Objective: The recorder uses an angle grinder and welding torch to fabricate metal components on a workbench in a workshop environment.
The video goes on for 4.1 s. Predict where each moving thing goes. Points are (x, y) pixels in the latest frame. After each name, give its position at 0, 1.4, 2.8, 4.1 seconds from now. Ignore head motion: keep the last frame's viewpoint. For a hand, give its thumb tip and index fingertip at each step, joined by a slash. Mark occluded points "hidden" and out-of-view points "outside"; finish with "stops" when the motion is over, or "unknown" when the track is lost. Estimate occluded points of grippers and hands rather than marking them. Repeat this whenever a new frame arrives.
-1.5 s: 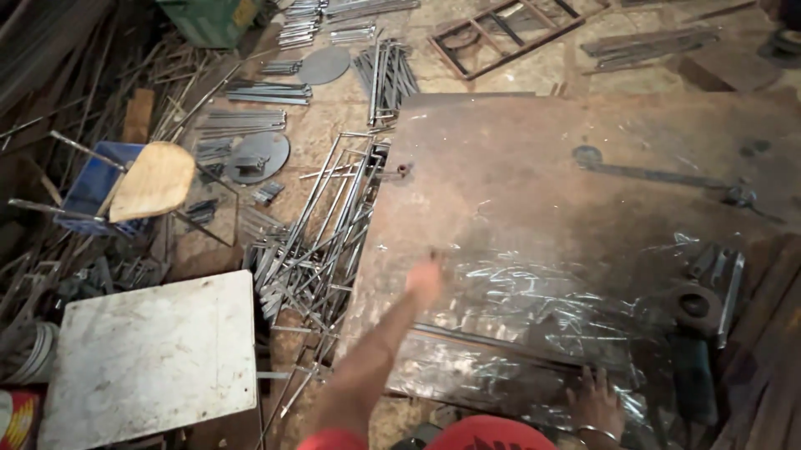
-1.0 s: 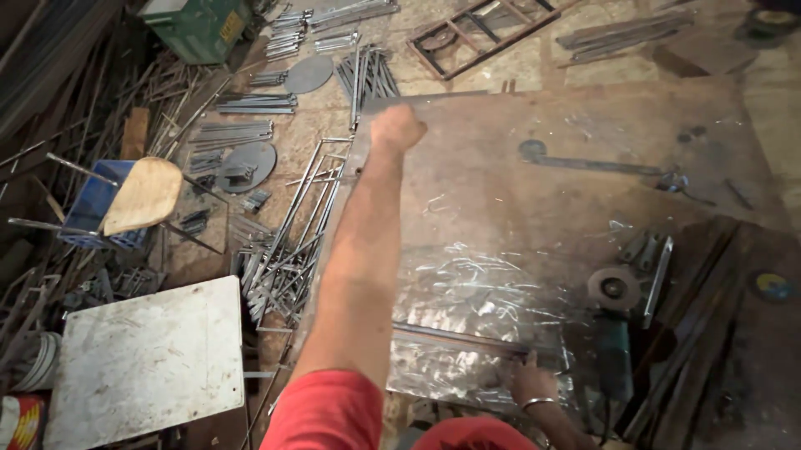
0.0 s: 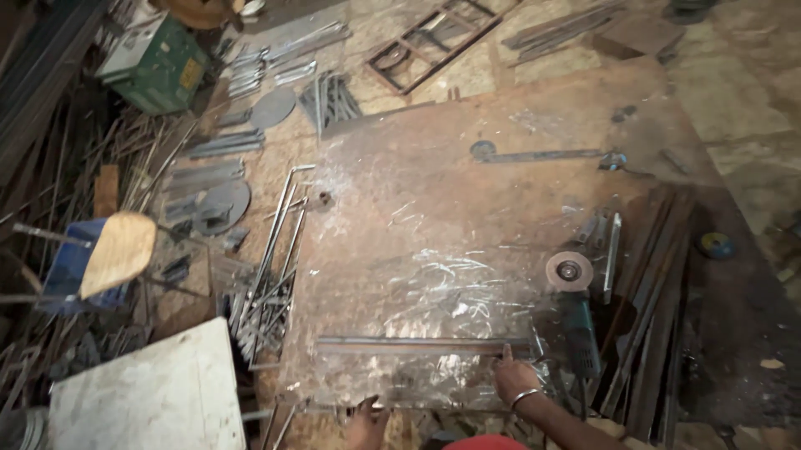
left hand: (393, 422)/(385, 401) (374, 154)/(349, 127) (411, 366)/(397, 344) (425, 367)/(410, 337)
right hand: (500, 374)/(499, 364) (501, 365)/(502, 344) (533, 204)/(550, 176) (488, 373)/(492, 351)

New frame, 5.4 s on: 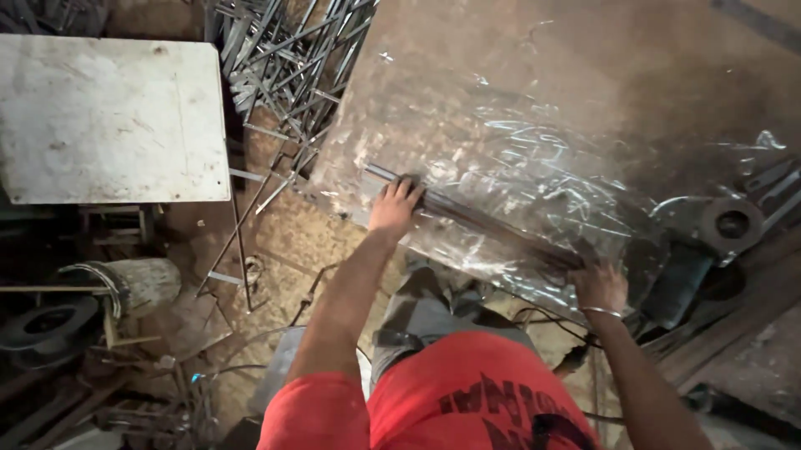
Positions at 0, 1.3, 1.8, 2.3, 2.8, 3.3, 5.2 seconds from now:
short shiny metal bar: (766, 228) (766, 228) (742, 213) outside (543, 222) (484, 212) (589, 234)
right hand: (571, 272)/(583, 257) (700, 287)/(707, 289) (694, 237)/(697, 242) (781, 307)/(764, 295) (552, 231)/(552, 226) (503, 230)/(505, 222) (585, 300)/(578, 299)

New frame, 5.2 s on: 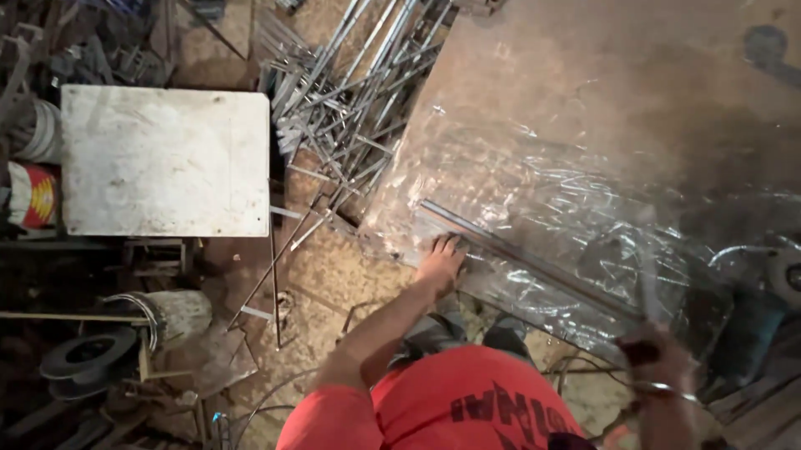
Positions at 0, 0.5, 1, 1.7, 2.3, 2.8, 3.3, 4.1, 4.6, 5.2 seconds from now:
left hand: (464, 271)/(466, 249) (461, 268)/(466, 246) (457, 271)/(463, 248) (453, 276)/(455, 253) (318, 299)/(313, 299) (315, 307)/(313, 309) (327, 312)/(322, 309) (502, 272)/(503, 250) (506, 256)/(511, 232) (508, 263)/(511, 240)

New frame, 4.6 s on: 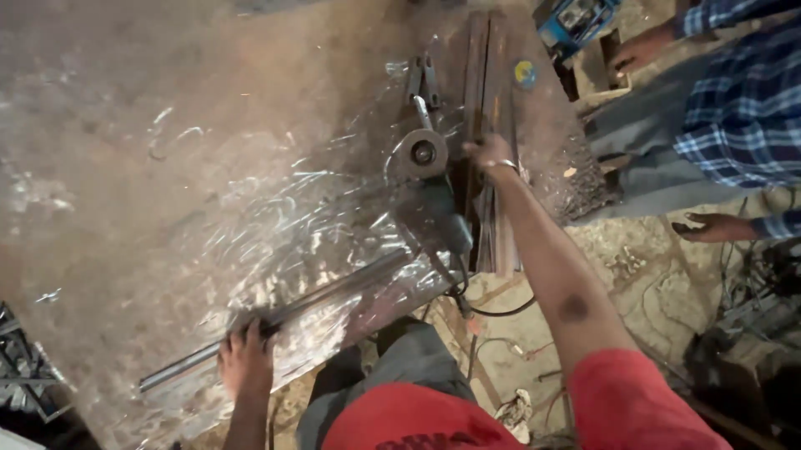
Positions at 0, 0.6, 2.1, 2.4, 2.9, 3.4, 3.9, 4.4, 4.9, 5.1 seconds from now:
welding torch with black hose: (468, 315) (468, 315) (468, 315) (468, 315) (468, 315) (468, 315) (465, 313) (560, 362) (437, 275) (354, 229)
left hand: (274, 340)/(255, 319) (276, 352)/(256, 334) (261, 350)/(248, 326) (294, 337)/(280, 309) (293, 335)/(273, 309) (297, 332)/(274, 305) (292, 343)/(270, 314) (299, 341)/(276, 315) (301, 335)/(274, 315) (299, 331)/(268, 316)
right hand: (466, 146)/(475, 143) (493, 100)/(507, 98) (321, 312)/(318, 293) (409, 291)/(416, 273) (444, 206)/(462, 183) (446, 215)/(469, 193) (455, 329)/(464, 313) (545, 384)/(548, 373) (452, 257)/(456, 278) (379, 226)/(406, 244)

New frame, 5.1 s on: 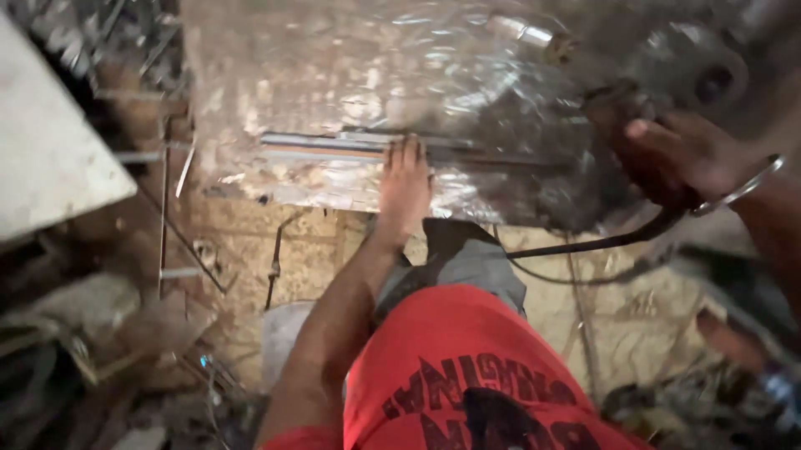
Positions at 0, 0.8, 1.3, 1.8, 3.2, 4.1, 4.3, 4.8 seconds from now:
short shiny metal bar: (407, 138) (418, 115) (411, 109) (413, 129) (410, 117) (426, 122) stops
welding torch with black hose: (613, 110) (521, 44) (551, 73) (553, 91) (401, 121) (398, 140) stops
left hand: (433, 171)/(416, 137) (424, 124)/(432, 113) (438, 130)/(441, 113) (440, 137)/(447, 119) (447, 153)/(448, 134) (460, 141)/(461, 116) (444, 124)/(442, 104) (431, 115)/(448, 97)
right hand: (648, 125)/(645, 164) (528, 44)/(515, 62) (567, 84)/(565, 114) (570, 104)/(572, 134) (406, 148)/(424, 133) (389, 160)/(441, 146) (389, 161)/(436, 148) (395, 159)/(442, 144)

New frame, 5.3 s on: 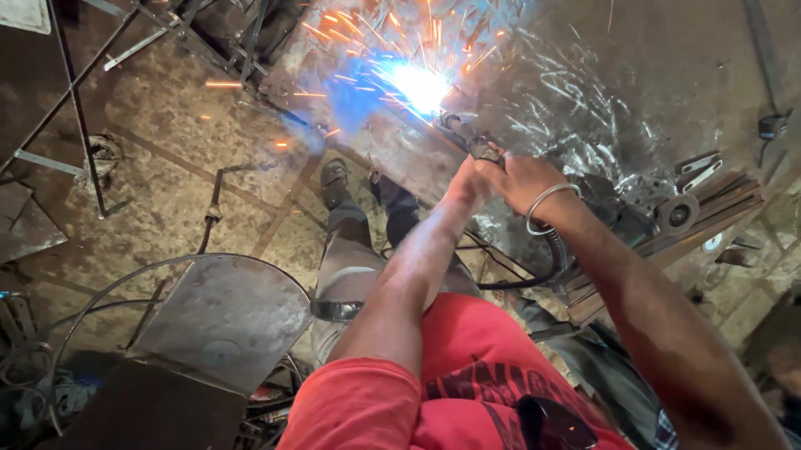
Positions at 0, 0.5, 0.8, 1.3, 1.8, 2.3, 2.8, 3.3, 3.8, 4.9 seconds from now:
short shiny metal bar: (472, 141) (470, 142) (469, 143) (470, 138) (471, 141) (471, 145) (484, 153) stops
welding torch with black hose: (486, 149) (487, 149) (487, 150) (488, 146) (482, 149) (617, 263) (564, 251) (546, 246) stops
left hand: (487, 145)/(493, 148) (484, 140)/(489, 148) (482, 140)/(497, 143) (492, 151)/(496, 145) (499, 166)/(500, 153) (488, 187)/(506, 160) (489, 186)/(506, 160) (489, 186)/(506, 161) (492, 191)/(509, 161) (487, 181)/(508, 160)
right hand: (483, 172)/(487, 168) (483, 174)/(491, 168) (479, 164)/(505, 175) (484, 164)/(510, 175) (478, 167)/(497, 158) (602, 279)/(587, 280) (565, 261)/(549, 283) (550, 258)/(538, 277) stops

